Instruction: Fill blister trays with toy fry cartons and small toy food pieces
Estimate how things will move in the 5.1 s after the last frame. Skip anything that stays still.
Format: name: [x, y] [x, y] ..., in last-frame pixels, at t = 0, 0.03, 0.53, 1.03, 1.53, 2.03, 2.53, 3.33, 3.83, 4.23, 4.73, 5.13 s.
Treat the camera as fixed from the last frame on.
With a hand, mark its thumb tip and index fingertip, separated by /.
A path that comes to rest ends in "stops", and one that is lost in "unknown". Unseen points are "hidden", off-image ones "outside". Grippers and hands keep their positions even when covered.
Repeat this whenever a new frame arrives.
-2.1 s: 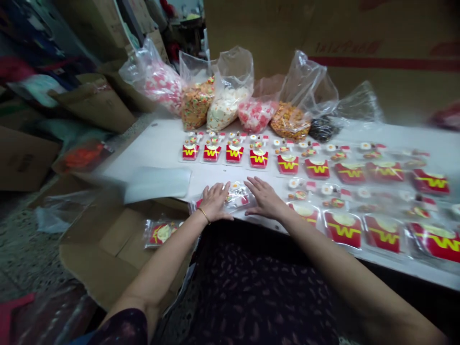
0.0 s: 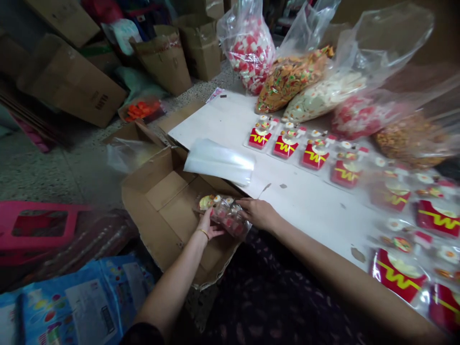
stack of clear plastic sleeves: [219, 162] [219, 162] [219, 162] [219, 162] [219, 162] [239, 171] [244, 171] stops
blister tray with toy fry carton: [400, 265] [400, 265] [400, 265] [400, 265] [400, 265] [400, 265] [384, 243] [358, 228] [341, 233] [337, 231] [330, 235] [330, 235]
clear plastic sleeve: hidden hidden hidden hidden hidden hidden hidden [274, 195] [276, 203] [275, 204] [273, 211] [280, 222]
left hand: [213, 207]/[216, 210] [213, 206]/[214, 208] [202, 192]/[201, 189] [206, 191]/[207, 190] [202, 161]/[200, 158] [224, 163]/[216, 160] [261, 187]/[260, 187] [301, 207]/[301, 211] [305, 206]/[304, 202] [301, 203]/[301, 203] [300, 200]/[300, 203] [306, 216]/[311, 218]
right hand: [238, 212]/[234, 205] [241, 213]/[234, 206] [271, 238]/[261, 227] [269, 212]/[259, 203] [277, 202]/[271, 196] [348, 254]/[334, 239] [358, 258]/[346, 255] [362, 247]/[368, 212] [341, 254]/[346, 221] [338, 253]/[343, 220] [336, 260]/[333, 226] [340, 259]/[333, 221]

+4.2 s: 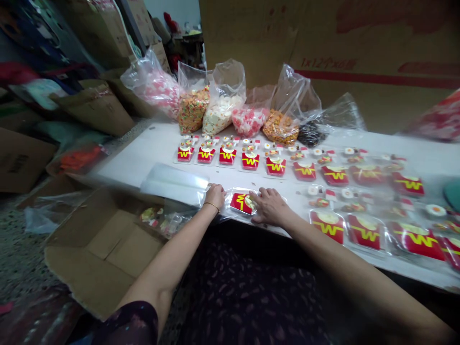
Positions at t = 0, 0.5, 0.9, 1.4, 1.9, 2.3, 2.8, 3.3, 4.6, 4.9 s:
blister tray with toy fry carton: [255, 204] [252, 210] [252, 210] [252, 208] [246, 208] [245, 210] [249, 218] [269, 277] [263, 286] [259, 288]
clear plastic sleeve: [206, 201] [207, 208] [209, 214] [213, 215] [202, 214] [203, 213] [206, 230] [220, 302] [213, 309] [209, 316]
left hand: [225, 193]/[225, 193] [224, 191]/[226, 193] [227, 202]/[231, 202] [229, 203]/[231, 203] [216, 195]/[214, 194] [217, 190]/[217, 194] [219, 199]/[218, 203] [229, 264]/[229, 272] [232, 280]/[232, 267] [236, 278]/[230, 279]
right hand: [253, 220]/[250, 194] [254, 226]/[245, 201] [256, 224]/[245, 197] [256, 222]/[244, 195] [248, 223]/[240, 196] [246, 224]/[237, 200] [255, 234]/[240, 207] [279, 299]/[258, 262] [277, 298]/[252, 272] [271, 302]/[246, 276]

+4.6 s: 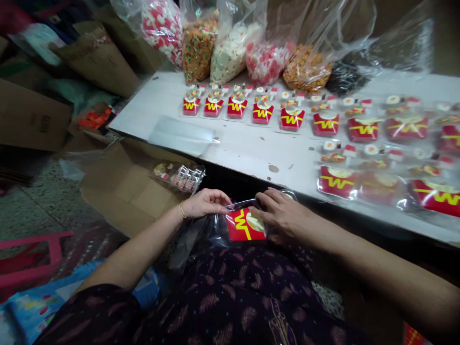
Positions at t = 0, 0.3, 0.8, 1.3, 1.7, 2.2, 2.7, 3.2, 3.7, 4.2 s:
blister tray with toy fry carton: [259, 222] [254, 222] [251, 213] [247, 210] [249, 185] [257, 167] [252, 184] [258, 165] [253, 162] [248, 162]
clear plastic sleeve: [212, 231] [208, 234] [214, 227] [235, 213] [246, 183] [254, 165] [249, 185] [257, 163] [254, 161] [249, 161]
left hand: [230, 212]/[232, 205] [234, 212]/[228, 212] [233, 207]/[228, 208] [244, 198]/[238, 200] [293, 166]/[286, 168] [267, 179]/[270, 151] [278, 159]/[278, 162] [295, 148]/[302, 135] [257, 160]/[253, 136] [245, 169]/[243, 146]
right hand: [270, 231]/[249, 210] [264, 233]/[243, 212] [275, 212]/[274, 179] [269, 198]/[267, 195] [272, 174]/[276, 175] [277, 162]/[280, 163] [276, 167]/[275, 168] [279, 158]/[278, 162] [289, 150]/[287, 140] [277, 162]/[274, 152]

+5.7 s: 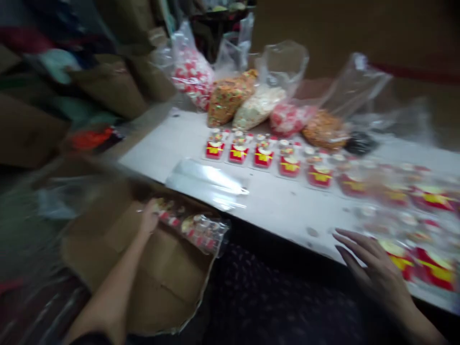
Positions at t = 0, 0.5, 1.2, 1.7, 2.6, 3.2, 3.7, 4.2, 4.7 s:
blister tray with toy fry carton: [388, 244] [364, 231] [326, 216] [339, 218] [323, 228] [317, 231] [318, 233] [319, 231] [324, 234]
clear plastic sleeve: hidden hidden [225, 187] [229, 188] [251, 213] [256, 212] [259, 210] [261, 214] [265, 215]
right hand: [343, 251]/[334, 235] [345, 247]/[336, 233] [336, 232]/[323, 200] [343, 233]/[344, 203] [325, 245]/[323, 213] [323, 253]/[312, 216] [323, 253]/[314, 212] [313, 236]/[304, 215] [316, 236]/[311, 219]

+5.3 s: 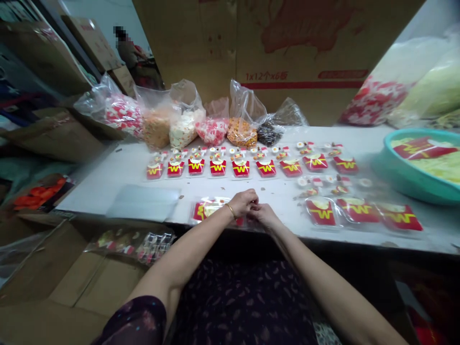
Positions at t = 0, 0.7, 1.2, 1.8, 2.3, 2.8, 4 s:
blister tray with toy fry carton: [224, 212] [225, 188] stops
blister tray with toy fry carton: [318, 202] [306, 200] [278, 199] [301, 208] [284, 215] [277, 224] [269, 225]
clear plastic sleeve: [221, 212] [225, 188] stops
left hand: [253, 204]/[255, 206] [225, 199]/[232, 191] [161, 208]/[159, 204] [237, 219]/[236, 218] [244, 219]/[245, 222] [243, 212]/[243, 208] [240, 207]/[239, 211]
right hand: [244, 210]/[248, 213] [293, 219]/[283, 211] [282, 211]/[268, 189] [296, 220]/[294, 193] [278, 229]/[280, 202] [271, 239]/[268, 209] [265, 241]/[259, 213]

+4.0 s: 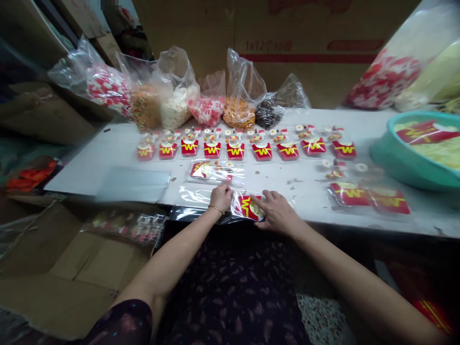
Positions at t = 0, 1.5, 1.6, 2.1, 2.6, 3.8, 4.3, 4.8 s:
blister tray with toy fry carton: [260, 208] [229, 206] [229, 206] [211, 170] stops
blister tray with toy fry carton: [346, 186] [346, 186] [346, 186] [344, 186] [321, 185] [290, 197] [277, 201] [280, 198]
clear plastic sleeve: [205, 203] [225, 207] [226, 207] [211, 170] stops
clear plastic sleeve: hidden hidden hidden hidden hidden [201, 201] [212, 205] [213, 205]
left hand: [232, 191]/[232, 195] [263, 201]/[264, 189] [262, 203]/[263, 187] [215, 186]/[222, 155] [164, 178]/[159, 169] [226, 200]/[226, 203] [245, 193]/[244, 190] [245, 193]/[246, 184]
right hand: [256, 223]/[251, 196] [254, 200]/[254, 199] [254, 199]/[253, 198] [337, 197]/[333, 195] [296, 195]/[294, 187] [287, 209]/[287, 183] [272, 215]/[272, 188] [269, 201]/[263, 194]

